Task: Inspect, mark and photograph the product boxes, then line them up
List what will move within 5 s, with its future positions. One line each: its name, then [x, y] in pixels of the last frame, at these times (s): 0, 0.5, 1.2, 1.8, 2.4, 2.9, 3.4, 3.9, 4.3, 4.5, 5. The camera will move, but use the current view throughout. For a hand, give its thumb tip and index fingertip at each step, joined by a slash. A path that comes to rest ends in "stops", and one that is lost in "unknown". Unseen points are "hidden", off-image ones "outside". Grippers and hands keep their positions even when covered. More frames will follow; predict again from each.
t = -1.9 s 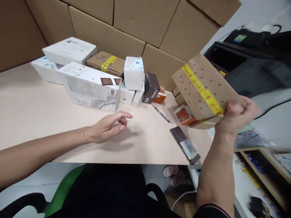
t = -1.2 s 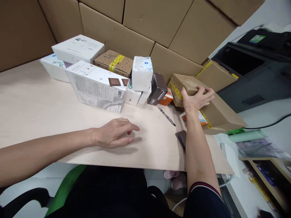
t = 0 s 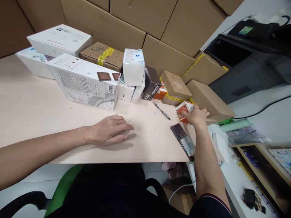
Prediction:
small orange printed product box: [185, 112] [169, 112] [133, 113] [136, 113] [137, 114] [136, 112] [134, 111] stops
black ballpoint pen: [161, 111] [161, 111] [161, 111] [161, 111] [161, 111] [161, 111] [161, 111] [161, 111] [159, 109] [160, 109] [176, 106]
left hand: [128, 136]/[133, 131] [129, 126]/[131, 121] [129, 132]/[127, 99] [129, 117]/[128, 102] [131, 124]/[132, 101] [130, 123]/[135, 105] [128, 125]/[131, 106] [127, 121]/[134, 112] [125, 123]/[134, 117] [125, 122]/[133, 117] [127, 125]/[135, 120]

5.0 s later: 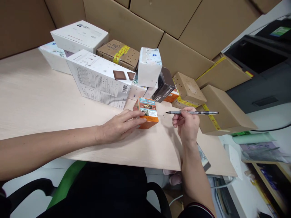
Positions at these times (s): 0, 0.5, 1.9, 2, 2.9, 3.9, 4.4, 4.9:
small orange printed product box: [147, 113] [146, 113] [147, 112] [147, 112] [148, 112] [148, 114] [135, 107] [135, 107]
black ballpoint pen: [192, 113] [181, 112] [196, 107] [191, 106] [162, 121] stops
smartphone in a clear case: [203, 157] [203, 157] [203, 157] [203, 157] [203, 157] [187, 143] [147, 138] [149, 137]
right hand: [182, 109]/[183, 111] [159, 109]/[162, 112] [174, 104]/[174, 110] [171, 108]/[173, 113] [184, 127]/[188, 127] [201, 138]/[172, 124] [163, 124]/[133, 123] [163, 124]/[140, 121]

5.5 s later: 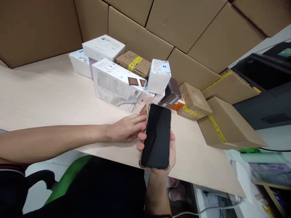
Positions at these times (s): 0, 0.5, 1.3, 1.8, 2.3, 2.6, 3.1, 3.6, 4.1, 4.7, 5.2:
dotted cardboard box with yellow tape: [194, 102] [194, 102] [194, 102] [194, 102] [194, 102] [194, 102] [194, 102] [194, 102] [194, 99] [193, 99] [233, 92]
small orange printed product box: [144, 110] [144, 110] [154, 117] [154, 117] [152, 115] [182, 120] [204, 129] stops
smartphone in a clear case: [156, 136] [157, 135] [196, 146] [186, 148] [190, 156] stops
left hand: [142, 132]/[145, 132] [144, 132]/[149, 130] [141, 128]/[152, 121] [141, 128]/[151, 123] [141, 130]/[153, 124] [139, 130]/[151, 126] [139, 130]/[150, 128] [139, 130]/[149, 128] [139, 128]/[148, 128] [139, 129]/[147, 129] [139, 126]/[143, 128]
right hand: [170, 128]/[147, 125] [169, 127]/[147, 122] [193, 151]/[197, 144] [182, 148]/[187, 142] [145, 125]/[154, 113] [192, 129]/[196, 118] [206, 132]/[216, 130] [198, 113]/[211, 109] [189, 105]/[202, 102] [191, 104]/[202, 101] [247, 115]/[266, 106]

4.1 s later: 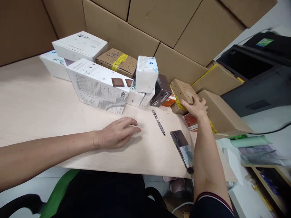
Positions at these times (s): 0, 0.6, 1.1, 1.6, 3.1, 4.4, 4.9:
dotted cardboard box with yellow tape: [184, 96] [183, 95] [219, 87] [159, 153] [155, 133] [144, 138] [152, 141]
black ballpoint pen: [159, 122] [159, 122] [159, 122] [159, 122] [159, 122] [159, 122] [178, 122]
left hand: [131, 132]/[140, 131] [131, 133]/[139, 132] [131, 130]/[135, 131] [127, 113]/[130, 116] [119, 116]/[127, 103] [106, 164]/[102, 142] [149, 193]/[165, 196]
right hand: [180, 101]/[192, 97] [182, 100]/[192, 96] [234, 107]/[250, 97] [210, 205]/[197, 142] [172, 159]/[181, 141] [171, 169]/[175, 152] [165, 126]/[163, 130]

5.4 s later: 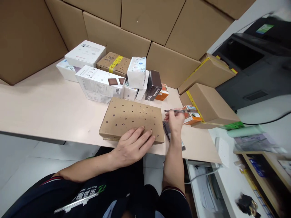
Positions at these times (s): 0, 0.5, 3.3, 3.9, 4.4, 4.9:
smartphone in a clear case: [173, 136] [173, 136] [185, 139] [162, 143] [155, 141] [153, 138]
right hand: [170, 109]/[171, 111] [164, 109]/[162, 114] [187, 144]/[186, 134] [176, 141]/[153, 136] [170, 136]/[141, 136] [167, 132]/[139, 134]

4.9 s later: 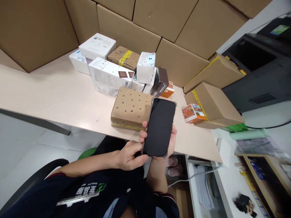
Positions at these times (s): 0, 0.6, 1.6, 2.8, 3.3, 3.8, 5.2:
dotted cardboard box with yellow tape: [134, 109] [134, 109] [134, 109] [151, 115] [165, 116] [227, 80] [188, 87]
smartphone in a clear case: [160, 128] [160, 128] [181, 134] [189, 144] stops
left hand: [147, 158]/[145, 159] [148, 157]/[146, 158] [113, 124]/[111, 118] unknown
right hand: [173, 124]/[146, 124] [174, 124]/[146, 124] [177, 135]/[184, 130] [165, 144]/[183, 120] [197, 136]/[184, 122] [231, 103]/[246, 96] [161, 93]/[164, 86]

